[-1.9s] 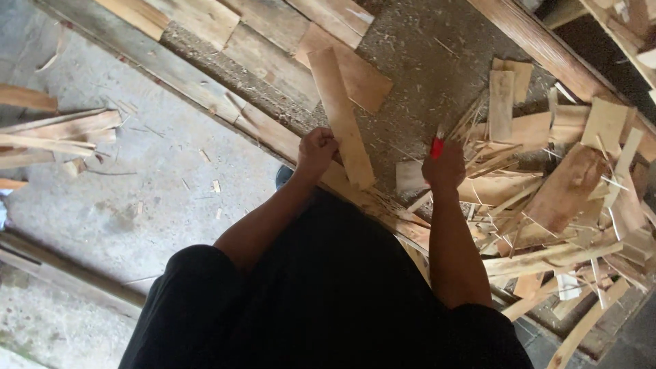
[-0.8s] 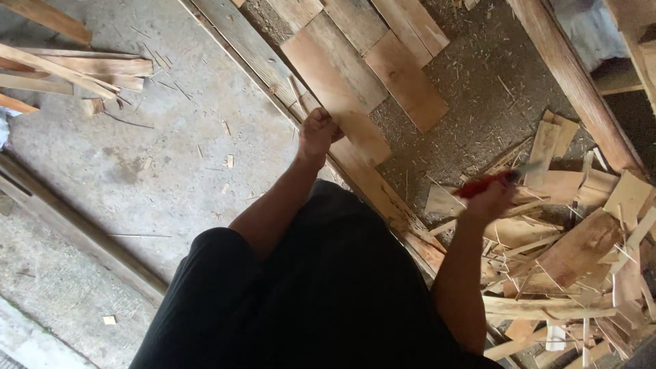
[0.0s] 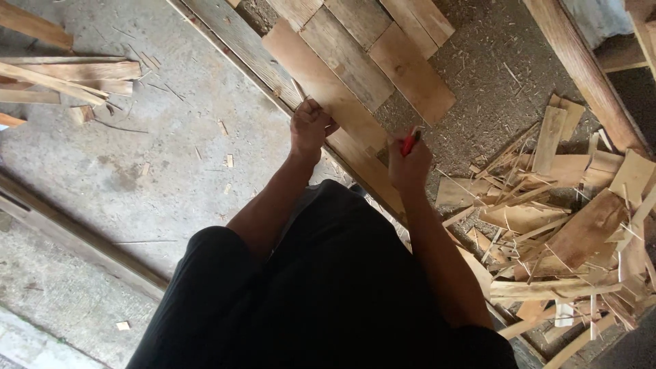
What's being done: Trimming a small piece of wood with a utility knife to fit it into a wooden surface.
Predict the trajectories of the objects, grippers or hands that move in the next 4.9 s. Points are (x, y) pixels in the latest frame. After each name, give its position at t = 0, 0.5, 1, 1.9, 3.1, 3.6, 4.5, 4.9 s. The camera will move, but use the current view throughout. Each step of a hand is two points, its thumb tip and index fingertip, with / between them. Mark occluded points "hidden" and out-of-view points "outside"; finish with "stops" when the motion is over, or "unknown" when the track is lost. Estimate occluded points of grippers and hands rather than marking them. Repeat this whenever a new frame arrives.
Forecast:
red utility knife: (409, 144) (384, 182) (396, 141) (397, 119) (392, 116) (390, 116) (391, 123) (388, 122)
long narrow wood veneer strip: (326, 87) (318, 77) (323, 83) (325, 68) (319, 60) stops
left hand: (329, 108)/(327, 106) (325, 99)/(323, 98) (328, 106)/(328, 103) (289, 77)/(292, 53) (286, 74)/(290, 48) (284, 75)/(291, 48) (309, 77)/(303, 50) (317, 79)/(309, 47)
right hand: (392, 139)/(393, 138) (371, 180)/(378, 184) (377, 136)/(380, 142) (379, 115)/(378, 120) (370, 116)/(372, 117) (370, 118)/(369, 120) (374, 123)/(377, 118) (370, 125)/(377, 115)

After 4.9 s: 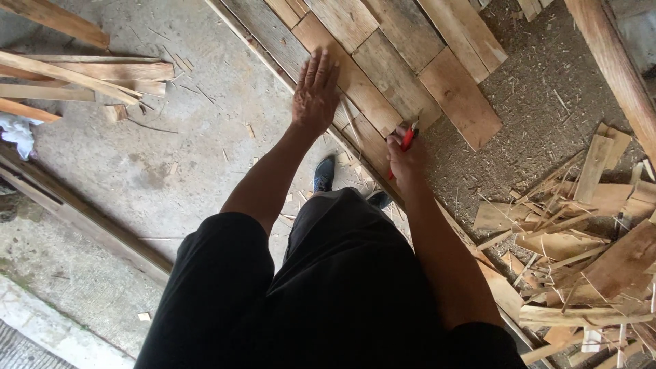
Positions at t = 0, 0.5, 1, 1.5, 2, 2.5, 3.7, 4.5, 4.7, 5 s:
red utility knife: (408, 137) (408, 140) (432, 211) (429, 218) (431, 218) (435, 218) (427, 222) (469, 274) (469, 279) (501, 296)
long narrow wood veneer strip: (346, 76) (345, 78) (328, 102) stops
left hand: (341, 93)/(335, 60) (340, 96)/(334, 60) (329, 156)/(311, 125) (357, 117)/(346, 80) (352, 110)/(347, 77) (324, 114)/(310, 89) (373, 200)/(382, 198) (437, 270)/(438, 259) (447, 277)/(455, 268) (437, 285)/(438, 271)
right hand: (390, 139)/(397, 128) (391, 142)/(398, 130) (414, 205)/(419, 206) (413, 213)/(416, 210) (415, 214)/(419, 209) (418, 215)/(423, 206) (412, 219)/(406, 215) (454, 262)/(450, 256) (459, 270)/(453, 265) (491, 282)/(489, 282)

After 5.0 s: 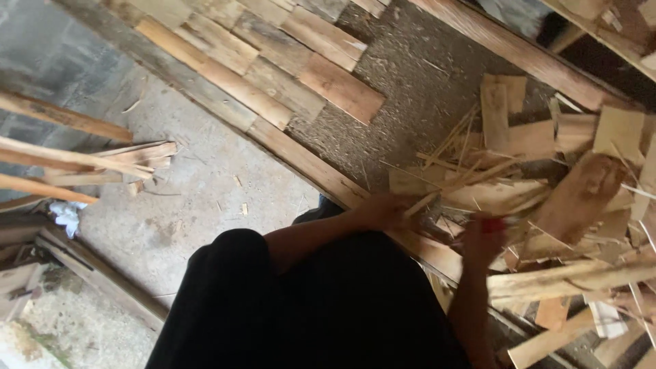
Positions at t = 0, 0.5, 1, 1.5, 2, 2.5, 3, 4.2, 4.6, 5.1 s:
red utility knife: (492, 225) (596, 290) (528, 201) (525, 150) (530, 147) (609, 147) hidden (427, 143) (424, 139) (436, 147)
wide tan wood veneer piece: (525, 140) (525, 140) (525, 140) (525, 140) (533, 161) (564, 164) hidden (406, 108) (402, 105) (418, 109)
greyish rectangular veneer piece: (494, 116) (494, 116) (494, 116) (494, 116) (494, 116) (534, 126) (538, 144) stops
left hand: (410, 221)/(410, 211) (382, 205)/(390, 197) (375, 216)/(394, 194) (377, 207)/(384, 203) (374, 209)/(385, 203) (379, 214)/(389, 207) (389, 201)/(392, 192) (380, 24)/(379, 15) (379, 31)/(381, 15) (390, 25)/(390, 19)
right hand: (476, 215)/(475, 218) (575, 282)/(595, 284) (525, 204)/(530, 197) (530, 166)/(530, 145) (541, 155)/(543, 149) (608, 151)/(617, 160) unknown

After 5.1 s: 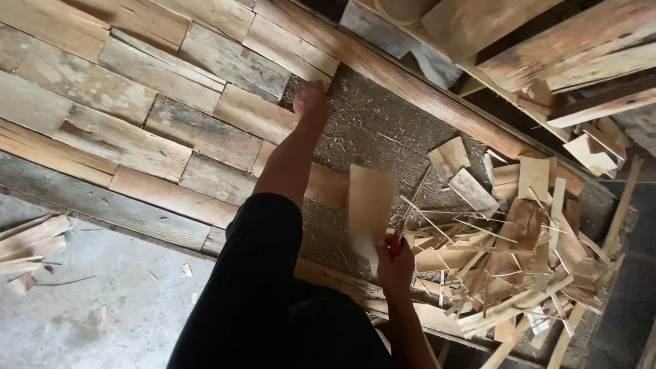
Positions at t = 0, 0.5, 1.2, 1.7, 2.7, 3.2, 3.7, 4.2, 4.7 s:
red utility knife: (395, 245) (417, 242) (339, 239) (344, 237) (341, 231) (339, 228) (303, 202) (286, 196) (284, 193)
wide tan wood veneer piece: (370, 208) (398, 200) (292, 220) (291, 220) (292, 226) (285, 223) stops
left hand: (320, 96)/(319, 89) (341, 202)/(343, 198) (288, 257)/(289, 246) (290, 260)/(287, 248) (301, 249)/(291, 234) (310, 243)/(292, 212) (310, 241)/(291, 213) (309, 243)/(289, 208) (309, 241)/(288, 207)
right hand: (380, 242)/(384, 241) (397, 238)/(402, 236) (331, 248)/(328, 241) (331, 249)/(329, 241) (330, 242)/(327, 237) (328, 233)/(336, 233) (304, 211)/(306, 196) (290, 203)/(284, 185) (291, 202)/(283, 184)

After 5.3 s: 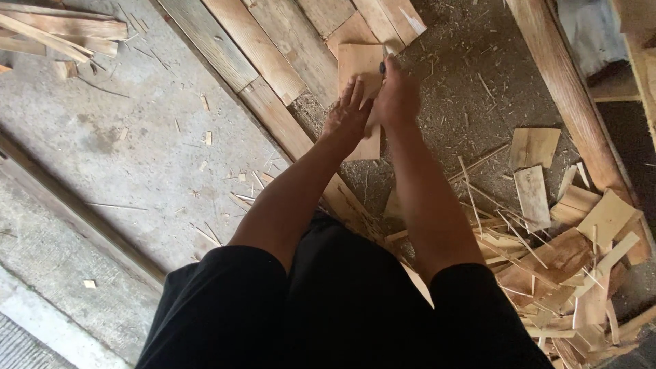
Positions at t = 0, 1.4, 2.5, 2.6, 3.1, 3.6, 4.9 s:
red utility knife: (384, 67) (393, 81) (396, 115) (398, 97) (392, 70) (391, 70) (393, 99)
right hand: (386, 76)/(393, 54) (395, 92)/(396, 67) (393, 121)/(400, 94) (394, 106)/(401, 78) (392, 82)/(400, 56) (393, 82)/(399, 57) (392, 102)/(398, 79)

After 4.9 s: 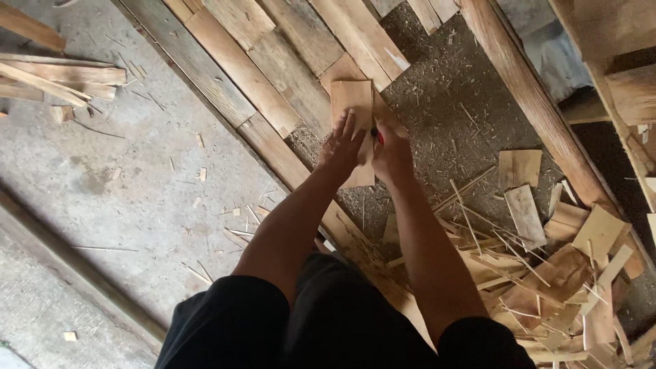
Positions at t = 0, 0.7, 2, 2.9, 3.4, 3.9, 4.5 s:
red utility knife: (377, 134) (386, 123) (376, 108) (377, 115) (376, 125) (376, 134) (379, 164)
right hand: (376, 138)/(380, 116) (379, 125)/(382, 110) (378, 117)/(379, 94) (379, 124)/(380, 101) (376, 134)/(379, 111) (377, 141)/(378, 122) (382, 172)/(382, 152)

